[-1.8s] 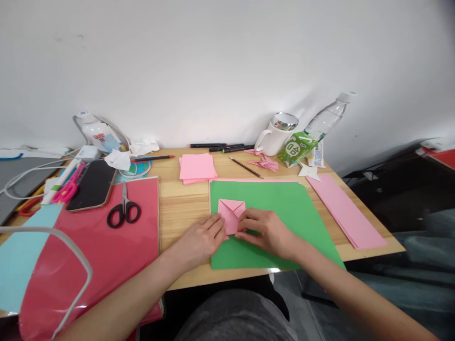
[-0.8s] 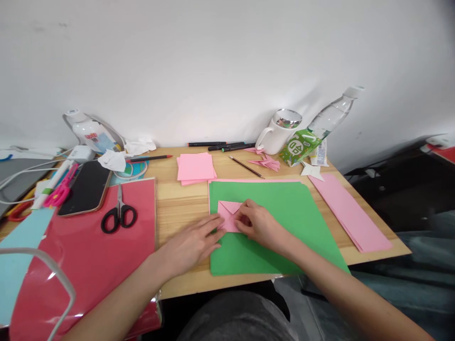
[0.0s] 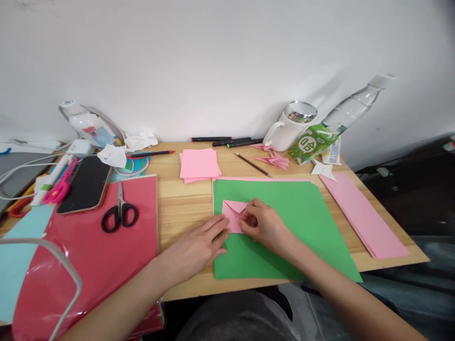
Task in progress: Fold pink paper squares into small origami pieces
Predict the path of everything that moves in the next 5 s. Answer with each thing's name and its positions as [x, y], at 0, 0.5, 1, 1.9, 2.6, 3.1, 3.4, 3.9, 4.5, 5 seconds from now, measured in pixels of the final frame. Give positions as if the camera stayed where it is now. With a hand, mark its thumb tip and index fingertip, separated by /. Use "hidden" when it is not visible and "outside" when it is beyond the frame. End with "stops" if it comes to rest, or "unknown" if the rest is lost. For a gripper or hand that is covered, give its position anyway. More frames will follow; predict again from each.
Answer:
pink folded origami paper: [235, 215] [237, 216] [239, 215] [238, 217] [239, 217] [238, 218] [237, 217] [236, 222] [231, 229] [234, 230]
left hand: [228, 252]/[230, 233] [230, 249]/[231, 238] [234, 247]/[234, 237] [230, 244]/[231, 235] [226, 245]/[229, 232] [221, 238]/[225, 225] [222, 241]/[224, 228] [222, 239]/[225, 223] [222, 234]/[222, 229] [224, 242]/[230, 234]
right hand: [242, 222]/[241, 223] [243, 227]/[241, 231] [255, 247]/[234, 234] [270, 250]/[248, 237] [266, 249]/[248, 237] [262, 236]/[247, 235] [256, 238]/[240, 235] [245, 214]/[238, 211] [244, 226]/[228, 210] [248, 232]/[236, 221]

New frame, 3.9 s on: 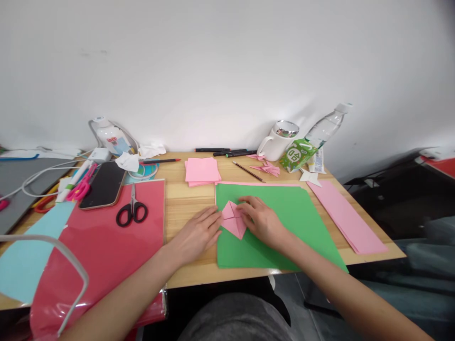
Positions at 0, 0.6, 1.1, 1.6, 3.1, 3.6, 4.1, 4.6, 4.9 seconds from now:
left hand: [222, 233]/[225, 220] [222, 228]/[222, 225] [224, 234]/[229, 229] [228, 236]/[231, 229] [226, 239]/[231, 234] [229, 252]/[235, 244] [229, 249]/[232, 238] stops
right hand: [243, 212]/[236, 210] [241, 223]/[228, 209] [245, 227]/[234, 218] [249, 238]/[238, 232] [243, 234]/[241, 238] [241, 222]/[242, 226] [240, 224]/[233, 220] [238, 222]/[239, 225] [239, 223]/[238, 226]

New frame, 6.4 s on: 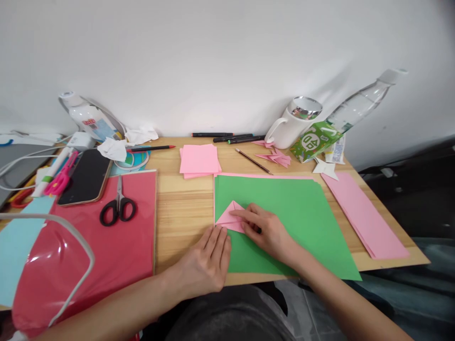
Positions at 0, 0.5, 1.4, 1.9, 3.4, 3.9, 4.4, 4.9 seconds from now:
left hand: [224, 256]/[230, 241] [226, 250]/[231, 239] [219, 220]/[221, 223] [220, 223]/[220, 228] [222, 225]/[219, 230] [220, 223]/[217, 230] [221, 226]/[226, 225] [227, 242]/[235, 233]

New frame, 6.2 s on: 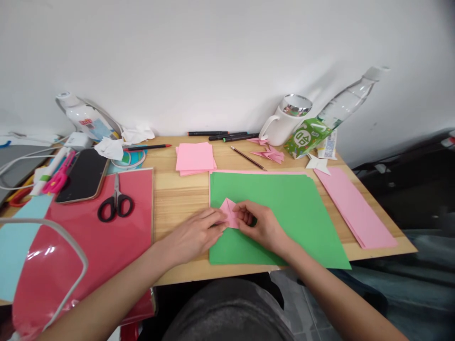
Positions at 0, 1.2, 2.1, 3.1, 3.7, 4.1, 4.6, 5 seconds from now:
pink folded origami paper: [229, 213] [234, 214] [231, 213] [233, 216] [230, 217] [228, 220] [225, 224] [224, 223]
left hand: [224, 232]/[230, 231] [220, 238]/[228, 230] [214, 218]/[226, 209] [218, 227]/[226, 226] [207, 215]/[219, 209] [207, 225]/[226, 219] [212, 226]/[226, 218] [214, 226]/[227, 216]
right hand: [240, 221]/[234, 215] [263, 242]/[246, 233] [235, 245]/[218, 227] [252, 231]/[244, 238] [238, 210]/[230, 197] [237, 214]/[233, 212] [232, 214]/[223, 209] [229, 218]/[218, 210]

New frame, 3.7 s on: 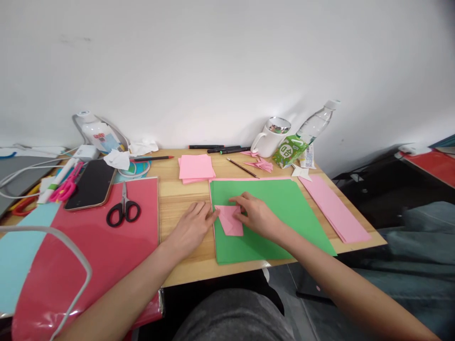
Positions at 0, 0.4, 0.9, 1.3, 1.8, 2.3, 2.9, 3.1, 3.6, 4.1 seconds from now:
left hand: [210, 218]/[220, 213] [211, 228]/[227, 221] [215, 228]/[227, 220] [217, 228]/[228, 218] [217, 227]/[226, 220] [216, 225]/[224, 214] [216, 228]/[221, 223] [215, 229]/[222, 220] [212, 228]/[224, 218] [211, 229]/[223, 219]
right hand: [237, 213]/[229, 202] [237, 217]/[233, 215] [233, 216]/[224, 212] [230, 220]/[220, 212] [233, 230]/[221, 216] [235, 229]/[225, 221] [236, 232]/[223, 222] [236, 231]/[222, 221] [234, 232]/[222, 222] [237, 236]/[224, 223]

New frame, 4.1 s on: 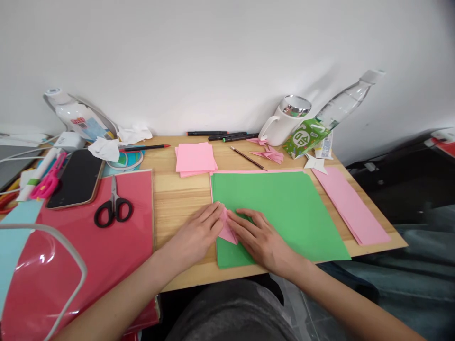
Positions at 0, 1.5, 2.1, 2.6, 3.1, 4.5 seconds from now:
left hand: [211, 230]/[224, 218] [221, 239]/[230, 222] [217, 238]/[229, 223] stops
right hand: [239, 237]/[226, 223] [229, 214]/[220, 208] [231, 207]/[219, 207] [242, 229]/[233, 222] [244, 233]/[241, 236] [238, 222]/[240, 225]

